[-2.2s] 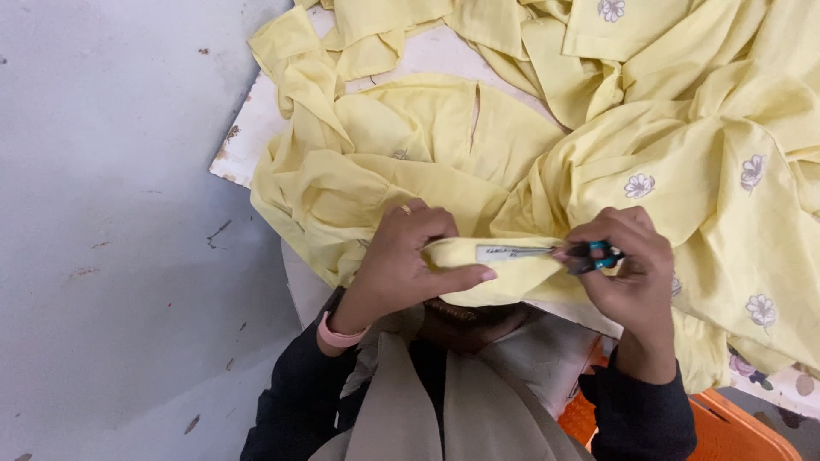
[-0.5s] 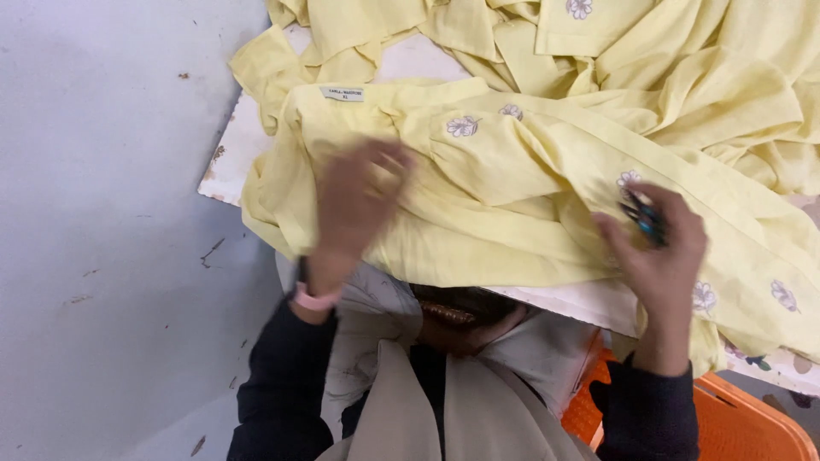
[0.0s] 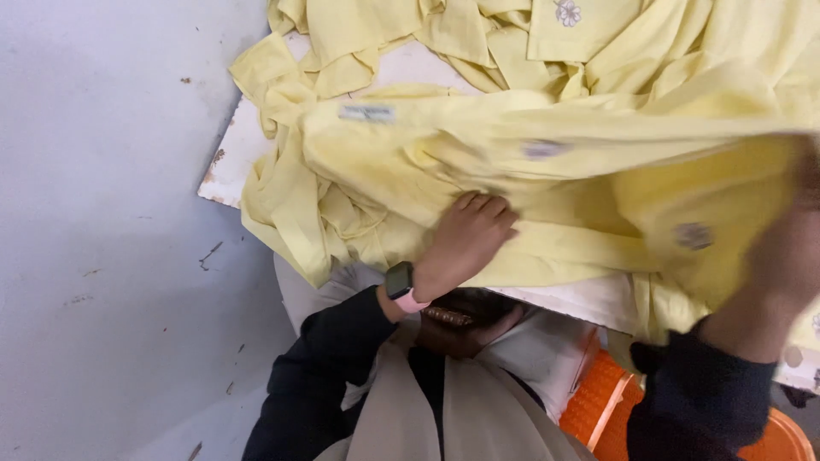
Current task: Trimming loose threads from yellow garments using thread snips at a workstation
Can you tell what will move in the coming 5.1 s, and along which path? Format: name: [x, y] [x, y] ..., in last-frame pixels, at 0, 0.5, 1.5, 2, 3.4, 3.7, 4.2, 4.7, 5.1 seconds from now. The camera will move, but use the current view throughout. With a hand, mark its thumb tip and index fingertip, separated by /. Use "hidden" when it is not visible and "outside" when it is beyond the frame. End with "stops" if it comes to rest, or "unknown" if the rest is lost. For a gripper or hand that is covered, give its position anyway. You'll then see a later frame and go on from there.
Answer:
teal and black thread snips: hidden hidden [619, 253] [621, 259] [595, 261] [500, 230] [492, 210] [469, 273] [472, 273]
yellow garment with embroidered flowers: [551, 192] [535, 228] [519, 205] [524, 204] [521, 199] [518, 188] [518, 188] [528, 197] [533, 196]
left hand: [512, 233]/[513, 219] [439, 268]/[441, 266] [358, 180]/[362, 187] [396, 193]/[399, 189] [379, 149]/[383, 160] [405, 160]/[402, 169] [383, 149]/[379, 135] [465, 233]/[453, 195] [415, 159]/[429, 161]
right hand: [813, 154]/[785, 154] [766, 140]/[765, 122] [593, 245]/[603, 236] [597, 244]/[605, 237] [574, 255]/[581, 244] [469, 232]/[501, 219] [460, 212]/[484, 201] [461, 281]/[460, 244] [464, 277]/[463, 244]

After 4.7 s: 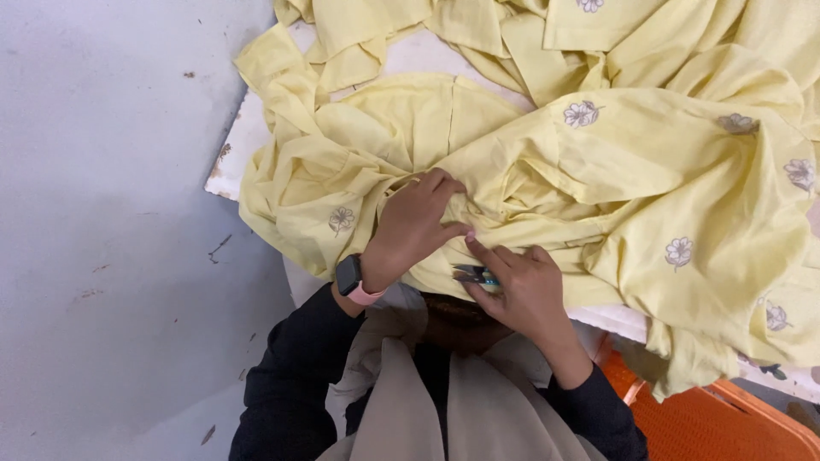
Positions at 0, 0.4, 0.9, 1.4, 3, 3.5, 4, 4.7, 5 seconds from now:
teal and black thread snips: [475, 275] [478, 275] [479, 278] [502, 300] [731, 227] [777, 191] outside [590, 142] [576, 157]
yellow garment with embroidered flowers: [538, 199] [544, 198] [560, 210] [585, 202] [535, 206] [561, 223] [570, 171] [554, 177] [550, 177]
left hand: [472, 233]/[461, 193] [420, 156]/[434, 159] [542, 213]/[546, 207] [559, 213]/[555, 205] [358, 228]/[334, 195] [320, 156]/[347, 140] [416, 128]/[397, 84] [499, 219]/[491, 195] [509, 174]/[500, 168]
right hand: [467, 283]/[467, 245] [470, 279]/[469, 245] [469, 280]/[473, 251] [476, 316]/[483, 276] [727, 245]/[736, 247] unknown

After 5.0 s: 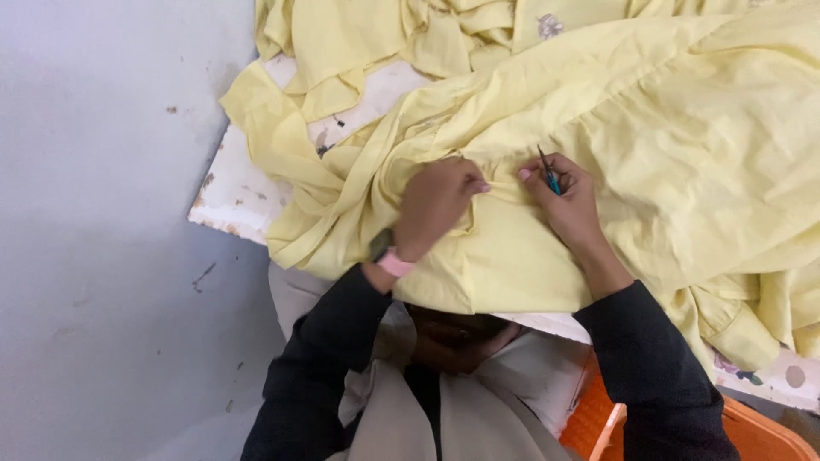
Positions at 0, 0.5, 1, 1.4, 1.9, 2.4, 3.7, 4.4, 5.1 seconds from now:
teal and black thread snips: [550, 173] [550, 180] [494, 237] [526, 257] [584, 359] [510, 311] [505, 303] [604, 354] [533, 302]
left hand: [488, 191]/[479, 185] [326, 218]/[326, 207] [440, 253]/[442, 217] [462, 280]/[440, 259] [458, 265]/[427, 260] [467, 276]/[444, 270] [456, 278]/[440, 288] [435, 277]/[437, 284] [422, 287]/[436, 302]
right hand: [521, 172]/[526, 167] [520, 183]/[530, 169] [473, 242]/[466, 225] [488, 249]/[489, 239] [541, 333]/[536, 345] [510, 285]/[486, 282] [507, 274]/[503, 279] [541, 337]/[552, 343] [507, 293]/[535, 301]

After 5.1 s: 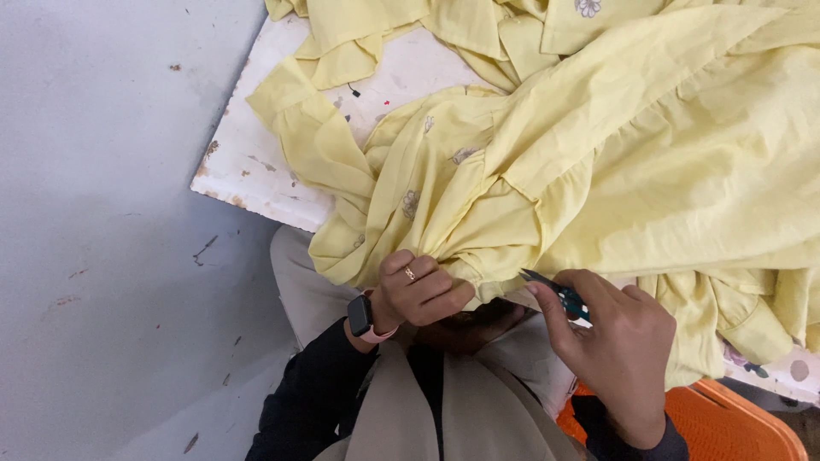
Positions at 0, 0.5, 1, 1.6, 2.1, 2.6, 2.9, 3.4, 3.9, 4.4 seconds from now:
teal and black thread snips: [560, 293] [560, 294] [581, 289] [563, 333] [549, 379] [534, 257] [545, 282] [544, 288] stops
yellow garment with embroidered flowers: [570, 179] [570, 180] [567, 180] [563, 177] [562, 185] [581, 192] [588, 196] stops
left hand: [449, 274]/[461, 290] [460, 288]/[466, 296] [449, 285]/[461, 295] [445, 278]/[451, 288] [467, 303]/[459, 313] [492, 253]/[479, 220] [422, 177]/[440, 154] [538, 219]/[529, 214] [462, 142]/[435, 135] [452, 140]/[439, 138]
right hand: [534, 283]/[562, 293] [532, 282]/[547, 290] [535, 288]/[555, 265] [531, 335]/[521, 323] [503, 366]/[505, 346] [515, 259]/[529, 242] [532, 287]/[536, 272] stops

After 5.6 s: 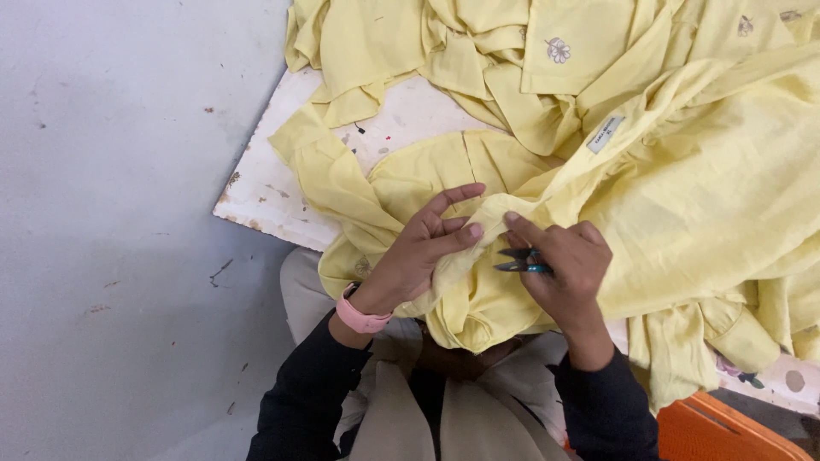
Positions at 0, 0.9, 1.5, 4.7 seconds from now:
teal and black thread snips: [525, 261] [559, 267] [554, 269] hidden
yellow garment with embroidered flowers: [589, 211] [588, 207] [591, 210] [575, 224]
left hand: [478, 227]/[477, 187] [492, 246]/[502, 250] [499, 257]/[505, 269] [386, 230]/[376, 198]
right hand: [516, 228]/[518, 226] [532, 260]/[549, 246] [530, 264]/[544, 260] [720, 220]/[745, 203]

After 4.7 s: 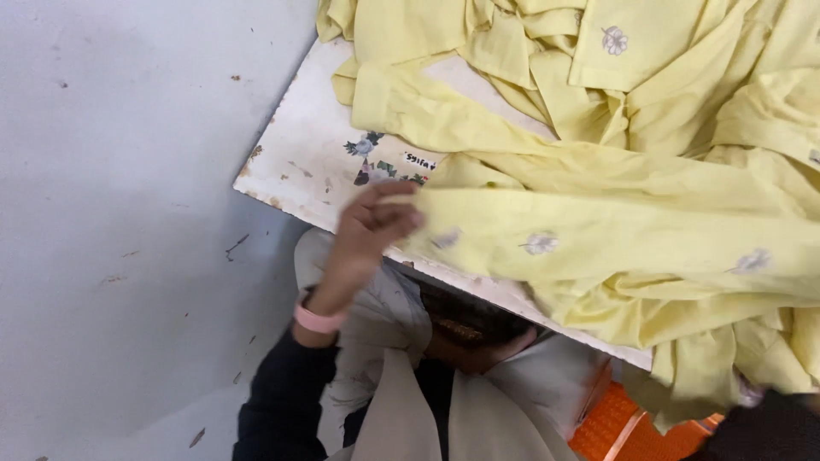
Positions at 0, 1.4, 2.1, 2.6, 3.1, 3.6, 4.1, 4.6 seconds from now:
teal and black thread snips: hidden [552, 279] [571, 276] [656, 247] [574, 296] [577, 294] [597, 280] [575, 277]
yellow garment with embroidered flowers: [628, 230] [646, 236] [645, 235] [656, 230] [662, 244] [665, 245] [657, 244] [656, 244]
left hand: [424, 218]/[415, 182] [501, 274]/[499, 232] [511, 291]/[515, 260] [503, 286]/[483, 268] [530, 286]/[514, 241] [532, 287]/[515, 250] [525, 286]/[502, 245] [520, 294]/[499, 258]
right hand: [784, 239]/[819, 223] [526, 270]/[531, 257] [539, 264]/[552, 262] [623, 233]/[630, 246] [566, 269]/[568, 264] [570, 266]/[568, 269] [566, 278]/[593, 261] [559, 275]/[571, 261]

